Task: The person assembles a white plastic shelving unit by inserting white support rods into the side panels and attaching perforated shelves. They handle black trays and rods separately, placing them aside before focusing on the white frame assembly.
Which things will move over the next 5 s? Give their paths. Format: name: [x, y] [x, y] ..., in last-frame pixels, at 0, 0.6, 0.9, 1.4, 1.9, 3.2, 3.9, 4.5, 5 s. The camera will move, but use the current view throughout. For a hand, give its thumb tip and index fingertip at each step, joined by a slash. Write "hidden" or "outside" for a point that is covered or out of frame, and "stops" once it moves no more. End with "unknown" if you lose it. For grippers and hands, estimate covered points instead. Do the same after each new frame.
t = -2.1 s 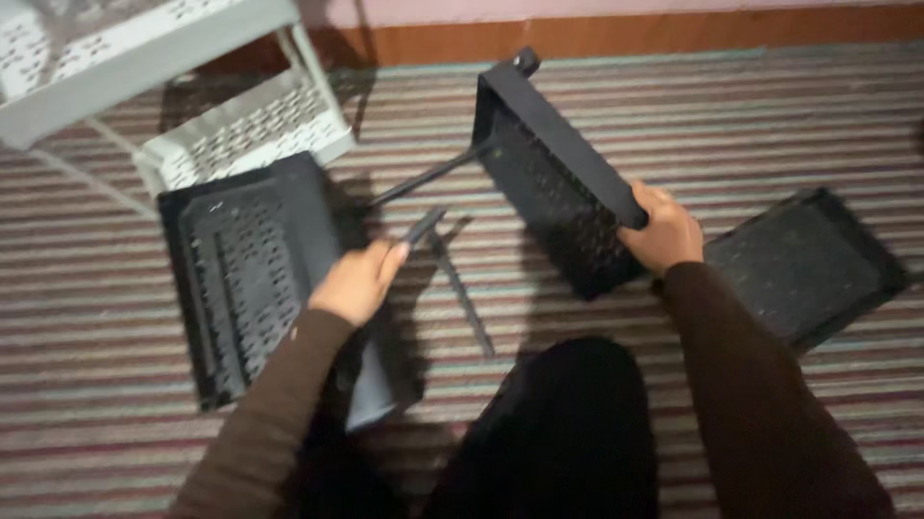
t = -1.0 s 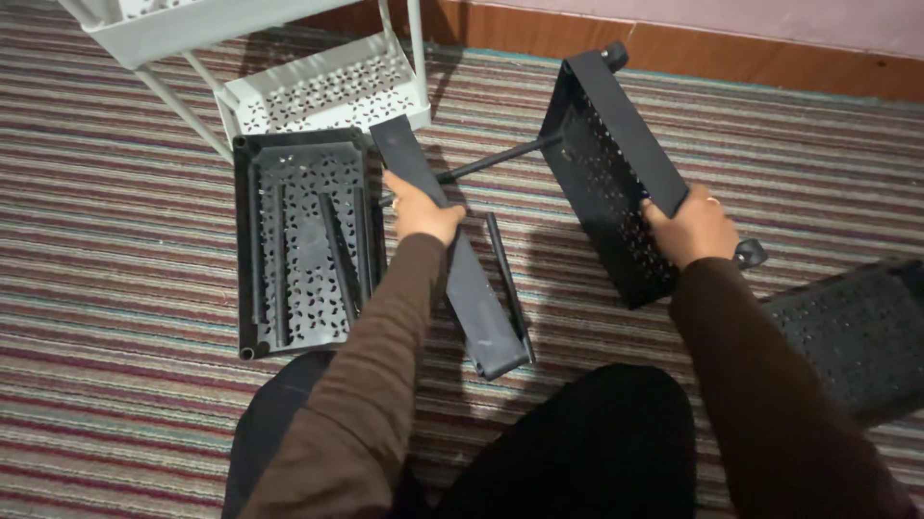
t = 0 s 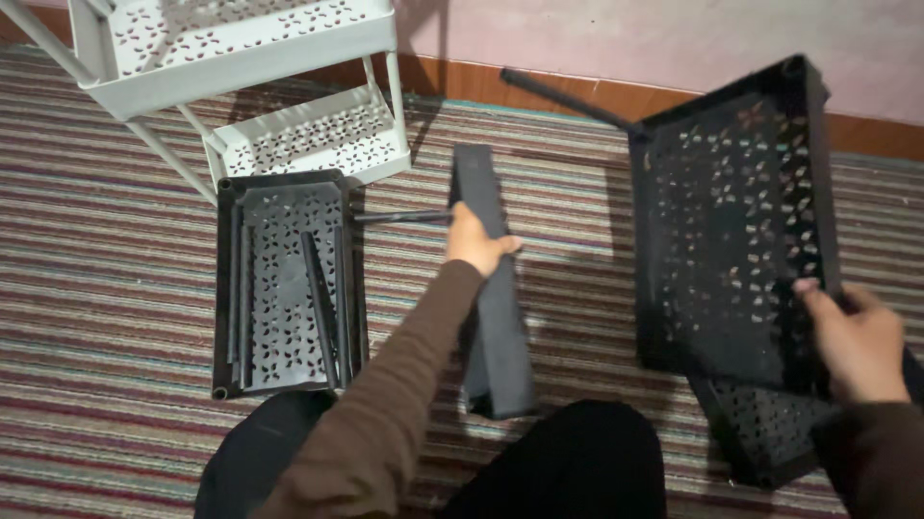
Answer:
black perforated tray with caster mounts: [729, 231] [783, 269] [654, 270] [584, 261] [583, 255] [506, 315] [198, 302] [241, 270] [418, 270]
black perforated tray: [494, 285] [535, 253] [436, 261] [423, 265] [423, 265] [423, 265] [423, 265] [448, 292] [620, 244]
black rod: [566, 99] [672, 77] [672, 48] [577, 77] [759, 88] [639, 263] [446, 331] [508, 306] [716, 281]
black rod: [401, 218] [565, 64] [429, 75] [408, 114] [408, 114] hidden hidden hidden [636, 15]
left hand: [519, 240]/[473, 211] [591, 279]/[603, 247] [506, 263]/[501, 239] [528, 238]/[501, 229] [553, 256]/[523, 233] [434, 243]/[425, 241] [274, 259]/[249, 252] [238, 277]/[263, 288] [378, 270]/[379, 274]
right hand: [804, 290]/[811, 299] [841, 328]/[837, 339] [697, 327]/[682, 332] [630, 329]/[620, 335] [672, 190]/[690, 144] [611, 293]/[633, 311] [420, 312]/[420, 272] [500, 311]/[514, 321] [691, 277]/[694, 289]

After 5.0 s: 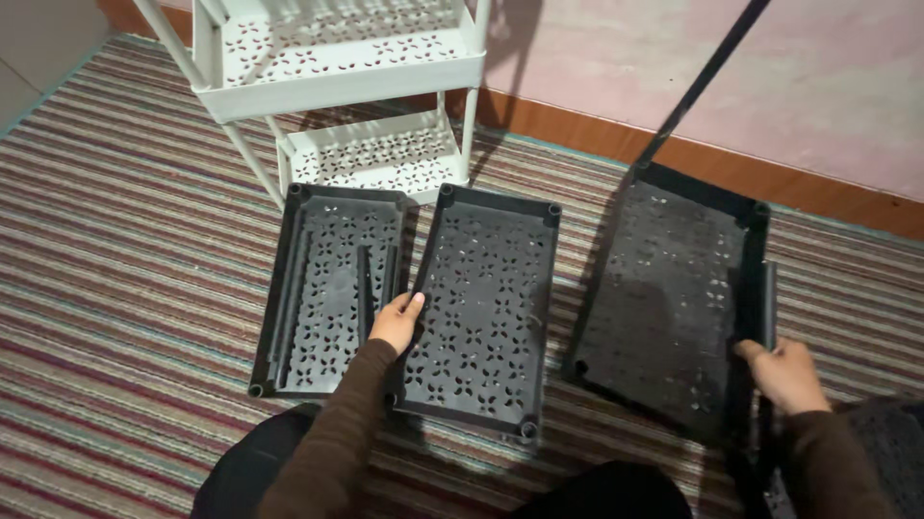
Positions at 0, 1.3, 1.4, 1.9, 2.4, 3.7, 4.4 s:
black perforated tray with caster mounts: [479, 310] [547, 286] stops
black perforated tray: [671, 303] [355, 346] [338, 353] [372, 368] [435, 388] [411, 434] [313, 367]
black rod: [768, 353] [496, 403] [472, 422] [497, 384] stops
black rod: [705, 79] [280, 78] [241, 83] [358, 129] [526, 188] hidden [491, 355]
left hand: [420, 297]/[418, 300] [299, 301]/[298, 289] [278, 312]/[292, 302] [332, 325]/[338, 319] [412, 330]/[399, 317] [417, 358]/[392, 336] [267, 334]/[276, 328]
right hand: [741, 345]/[743, 358] [478, 391]/[467, 383] [451, 383]/[447, 373] [489, 323]/[495, 317] [479, 279]/[486, 236] [512, 254]/[537, 276] [474, 306]/[496, 285]

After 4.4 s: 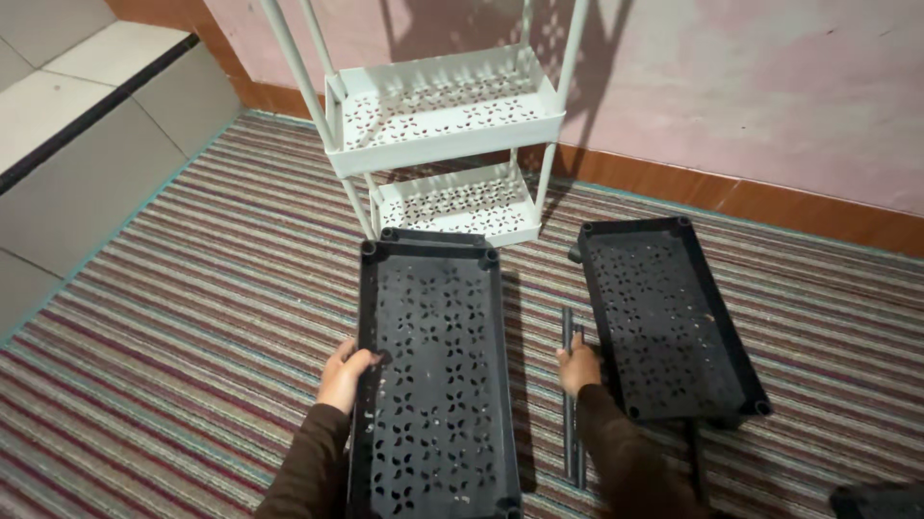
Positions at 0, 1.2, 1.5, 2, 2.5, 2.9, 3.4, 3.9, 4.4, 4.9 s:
black perforated tray: [433, 382] [611, 391] [583, 374] [595, 364] [655, 350] [614, 356] [437, 353] [418, 358] [407, 350] [410, 356]
bundle of black rods: hidden [434, 347] [459, 341] [473, 349] [543, 335] [545, 344] [547, 359] [547, 359] [547, 359] [565, 378]
left hand: [373, 354]/[379, 350] [436, 348]/[382, 342] [485, 369]/[435, 352] [491, 386]/[474, 377] [549, 381]/[529, 371] [481, 354]/[475, 348] [352, 397]/[350, 381] [362, 392]/[359, 385] [349, 401]/[342, 374] [350, 394]/[352, 364]
right hand: [554, 340]/[576, 321] [669, 451]/[675, 402] [646, 415]/[657, 371] [646, 402]/[648, 367] [707, 399]/[705, 367] [677, 399]/[673, 365] [493, 389]/[489, 342] [463, 388]/[480, 347] [585, 411]/[614, 388] [561, 434]/[590, 406]

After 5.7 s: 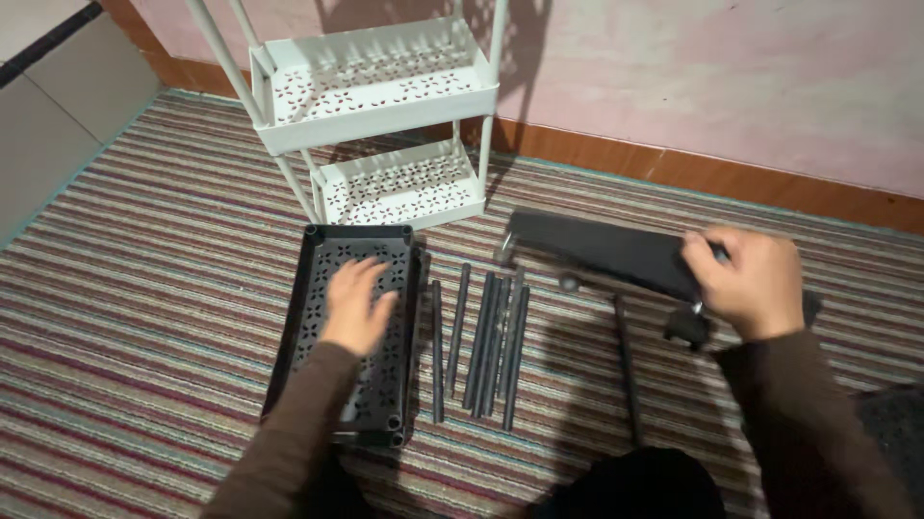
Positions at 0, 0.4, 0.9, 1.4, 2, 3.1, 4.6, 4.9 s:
black perforated tray with caster mounts: [635, 259] [706, 273] [614, 307] [584, 313] [481, 299] [489, 315] [523, 339] [510, 342]
black caster wheel: [687, 327] [638, 351] [624, 310] [588, 349] [588, 353] [568, 411] stops
black caster wheel: hidden hidden outside outside [613, 232] [649, 272] [638, 311] [666, 372]
black caster wheel: hidden [577, 378] [598, 367] [562, 349] [527, 331] [546, 344] [557, 380] [553, 372]
black caster wheel: hidden hidden [562, 456] [542, 462] [473, 430] [474, 432] [473, 427] [471, 447]
left hand: [390, 297]/[382, 267] [604, 345]/[585, 295] [578, 312]/[573, 271] [558, 277]/[556, 291] [427, 251]/[431, 254] [489, 283]/[452, 237] [546, 271]/[536, 212] [564, 257]/[574, 220]
right hand: [680, 245]/[683, 251] [570, 285]/[575, 255] [588, 310]/[605, 297] [571, 318]/[575, 341] [569, 337]/[586, 351] [543, 227]/[561, 214] [593, 234]/[586, 252] [580, 237]/[568, 256]

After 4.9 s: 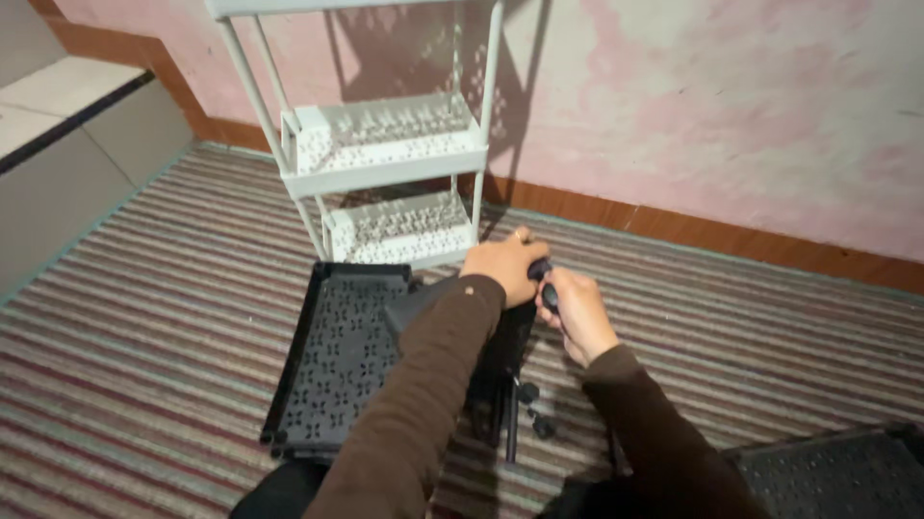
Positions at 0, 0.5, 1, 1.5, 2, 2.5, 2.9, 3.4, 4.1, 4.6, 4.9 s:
black perforated tray with caster mounts: [484, 346] [420, 365] [399, 362] [438, 349] [376, 380] [371, 374] [330, 370] [360, 344] [372, 316] [471, 347] [432, 335]
black caster wheel: [550, 297] [552, 364] [542, 397] [526, 371] stops
black caster wheel: [527, 392] [503, 400] [522, 363] [558, 347] [524, 339] [520, 340] [508, 357] [516, 346] [522, 351] stops
black caster wheel: [448, 454] [441, 489] [463, 453] hidden hidden hidden hidden [468, 397] stops
left hand: [538, 288]/[547, 256] [439, 276]/[421, 241] [360, 292]/[347, 257] [360, 345]/[337, 307] [501, 336]/[483, 283] [495, 337]/[481, 297] [449, 297]/[425, 265] [486, 317]/[477, 272] [498, 317]/[500, 257] [416, 393]/[395, 352] [378, 394]/[366, 346]
right hand: [551, 270]/[540, 285] [552, 359]/[555, 369] [536, 395]/[545, 395] [553, 328]/[548, 338] [523, 310]/[517, 328] [520, 316]/[514, 331] [511, 356]/[516, 353] [519, 335]/[527, 350] [567, 294]/[538, 302] [563, 406]/[555, 400] [491, 432]/[496, 409]

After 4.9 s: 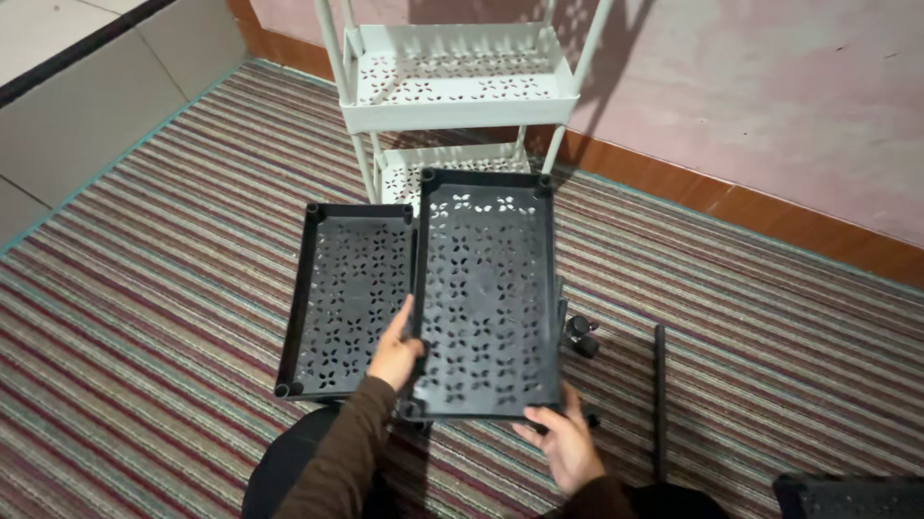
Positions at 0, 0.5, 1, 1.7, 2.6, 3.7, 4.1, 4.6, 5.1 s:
black perforated tray with caster mounts: [484, 296] [357, 296] [371, 305] [408, 325] [447, 322] [446, 310] stops
black perforated tray: hidden [443, 284] [443, 284] hidden [387, 306] hidden hidden hidden hidden
bundle of black rods: [513, 353] [513, 353] [513, 353] [513, 353] [542, 327] [479, 294] [443, 298] [444, 311] [444, 311]
black caster wheel: [582, 414] [582, 414] [582, 414] [582, 414] [582, 414] [582, 414] [582, 414] [592, 370] hidden
black caster wheel: [585, 345] [585, 345] [585, 345] [585, 345] [585, 345] [585, 345] [585, 345] [585, 345] [561, 343]
black caster wheel: [577, 327] [577, 327] [577, 327] [577, 327] [577, 327] [577, 327] [577, 327] [577, 327] [536, 345]
black caster wheel: [514, 365] [514, 365] [514, 365] [514, 365] hidden hidden [450, 364] stops
left hand: [422, 349]/[414, 297] [288, 338]/[293, 290] [307, 338]/[317, 294] [337, 332]/[347, 314] [367, 322]/[383, 330] [423, 286]/[426, 278] [443, 311]/[428, 303] [450, 342]/[413, 310] [432, 342]/[415, 313]
right hand: [536, 408]/[543, 383] [413, 375]/[420, 345] [410, 378]/[416, 349] [502, 367]/[561, 357] [537, 380]/[569, 369] [482, 324]/[489, 309] [437, 321]/[472, 302] [576, 373]/[604, 360] [551, 360]/[562, 340]

